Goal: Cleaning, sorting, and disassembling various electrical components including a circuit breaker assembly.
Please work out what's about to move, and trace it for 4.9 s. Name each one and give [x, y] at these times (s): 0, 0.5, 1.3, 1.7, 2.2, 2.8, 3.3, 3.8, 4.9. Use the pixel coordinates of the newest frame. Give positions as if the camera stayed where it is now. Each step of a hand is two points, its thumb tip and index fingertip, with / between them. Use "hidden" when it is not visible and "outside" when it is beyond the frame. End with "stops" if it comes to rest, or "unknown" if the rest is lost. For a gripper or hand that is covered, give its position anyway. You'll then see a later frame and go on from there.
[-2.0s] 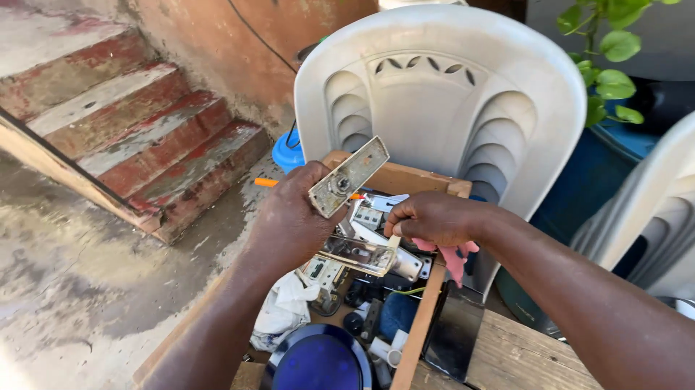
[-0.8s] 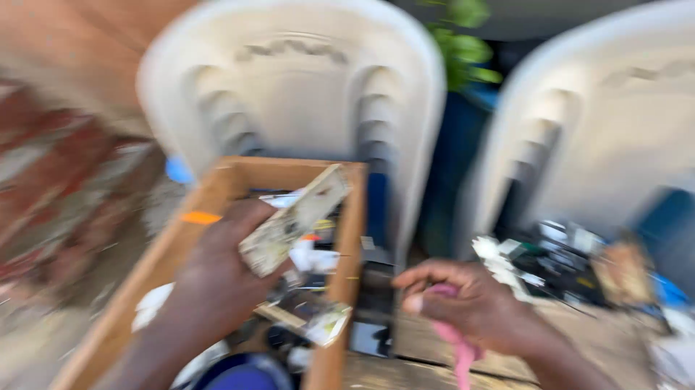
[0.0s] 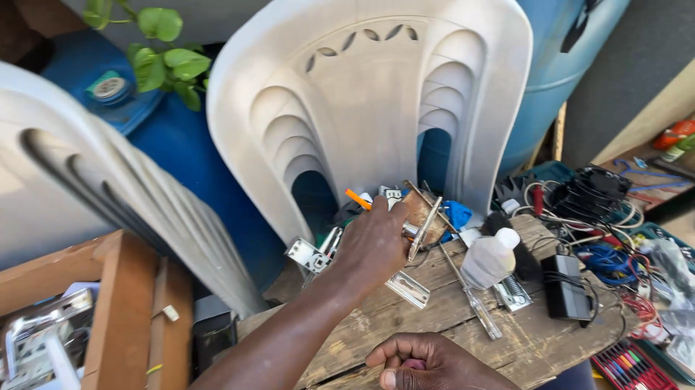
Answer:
pink cloth: [414, 365] [410, 357] [414, 367] [503, 371] outside outside outside [127, 322] [150, 299]
tarnished door handle plate: [426, 225] [435, 253] [439, 254] [439, 254] [439, 254] [439, 254] hidden hidden hidden
chrome door handle plate: [405, 286] [408, 291] [388, 273] [388, 273] [388, 273] [388, 273] hidden hidden hidden
orange toothbrush: [359, 199] [395, 219] [379, 290] [454, 290] [554, 313] hidden hidden hidden hidden
left hand: [403, 242]/[403, 209] [401, 250]/[426, 233] [350, 309]/[371, 285] [365, 305]/[397, 259] [388, 368]/[393, 341] [210, 324]/[257, 291] outside/[9, 368] outside/[82, 367] [40, 361]/[54, 347]
right hand: [382, 373]/[367, 364] [385, 364]/[373, 361] [397, 305]/[388, 304] [493, 314]/[479, 304] [589, 353]/[570, 353] [453, 304]/[451, 293] [17, 367]/[28, 355] [18, 329]/[26, 327] [102, 338]/[97, 320]

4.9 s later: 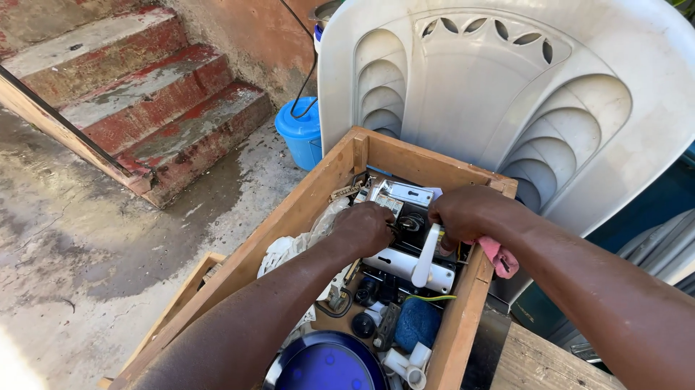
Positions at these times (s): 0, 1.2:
pink cloth: [498, 256] [623, 309]
black and yellow tape measure: [445, 243] [574, 220]
round brass fitting: [392, 227] [440, 183]
left hand: [389, 225]/[391, 221] [426, 182]/[433, 175]
right hand: [446, 251]/[441, 232] [624, 216]/[601, 203]

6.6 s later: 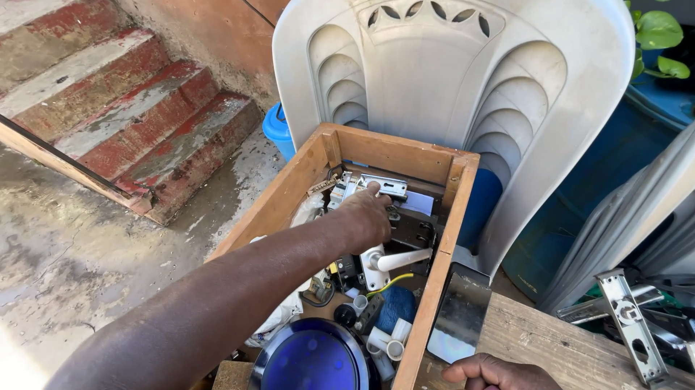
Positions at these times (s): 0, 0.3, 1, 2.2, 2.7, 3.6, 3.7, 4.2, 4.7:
pink cloth: hidden [500, 388] [465, 355] outside outside outside outside outside outside
mortise lock with white handles: [375, 265] [371, 265] [375, 260] [627, 314] outside outside outside outside outside
left hand: [349, 252]/[379, 240] [343, 249]/[381, 241] [343, 238]/[387, 235] [581, 316]/[645, 302] outside outside outside outside outside
right hand: outside/[446, 367] outside/[454, 370] [423, 347]/[428, 356] outside outside outside outside outside outside

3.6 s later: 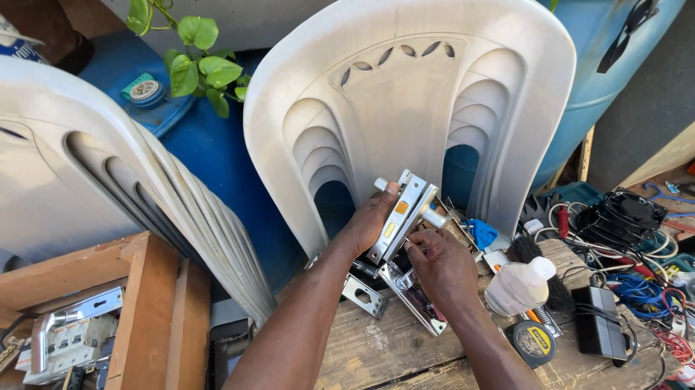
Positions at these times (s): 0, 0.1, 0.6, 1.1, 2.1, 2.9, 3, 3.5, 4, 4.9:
pink cloth: [439, 312] [438, 312] [436, 310] [442, 310] [390, 339] outside stops
mortise lock with white handles: [402, 219] [402, 218] [409, 215] [413, 210] [384, 223] hidden hidden hidden hidden hidden
left hand: [399, 182]/[412, 198] [398, 184]/[409, 206] [381, 178]/[393, 212] [421, 199]/[397, 185] [198, 267]/[241, 224] outside outside outside outside outside
right hand: [409, 243]/[409, 237] [408, 242]/[410, 237] [400, 242]/[408, 241] [414, 251]/[420, 231] [360, 285]/[358, 275] outside outside outside outside outside

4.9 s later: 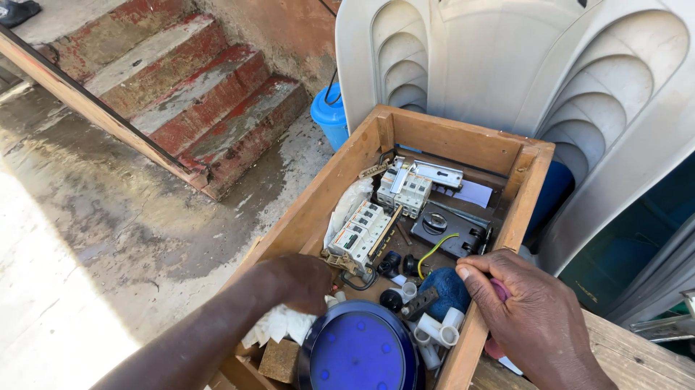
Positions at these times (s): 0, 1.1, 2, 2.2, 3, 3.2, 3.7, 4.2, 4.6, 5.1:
pink cloth: [498, 292] [489, 287] [453, 236] [453, 224] outside outside outside outside outside outside
circuit breaker assembly on metal rail: [362, 235] [370, 232] [357, 238] [347, 240] [374, 217] [449, 265] outside outside outside outside
crumpled white rag: [280, 323] [297, 306] stops
left hand: [322, 309]/[306, 305] [370, 238]/[353, 215] [383, 231]/[338, 219] [366, 236]/[328, 217] [359, 218]/[358, 184] [436, 280]/[438, 223] outside outside outside outside
right hand: [466, 270]/[458, 266] [417, 203]/[410, 203] [436, 164]/[430, 166] [438, 163]/[430, 163] outside outside outside outside outside outside

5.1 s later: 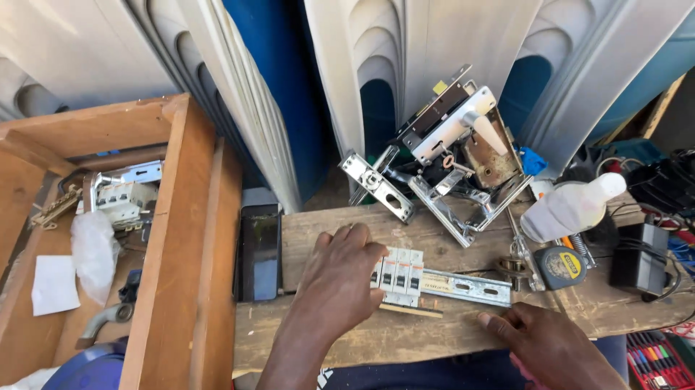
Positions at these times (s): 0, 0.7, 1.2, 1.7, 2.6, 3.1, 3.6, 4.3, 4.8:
pink cloth: [523, 372] [495, 349] [437, 298] [428, 274] [464, 303] [473, 299] [481, 302] [486, 303] [464, 306]
circuit breaker assembly on metal rail: [407, 280] [401, 295] [388, 289] [392, 289] [398, 284] [413, 280] stops
left hand: [381, 297]/[381, 255] [395, 325]/[373, 282] [405, 313]/[369, 313] [394, 320]/[378, 295] [388, 314]/[366, 294] [395, 323]/[385, 294] [418, 320]/[384, 250] [423, 318]/[391, 270] [422, 317]/[390, 266]
right hand: [483, 314]/[502, 344] [476, 291]/[448, 330] [399, 268]/[405, 240] [378, 248]/[385, 260] [437, 317]/[436, 267] [447, 296]/[439, 252] [491, 300]/[479, 268] [487, 297]/[494, 271] [464, 287]/[462, 271]

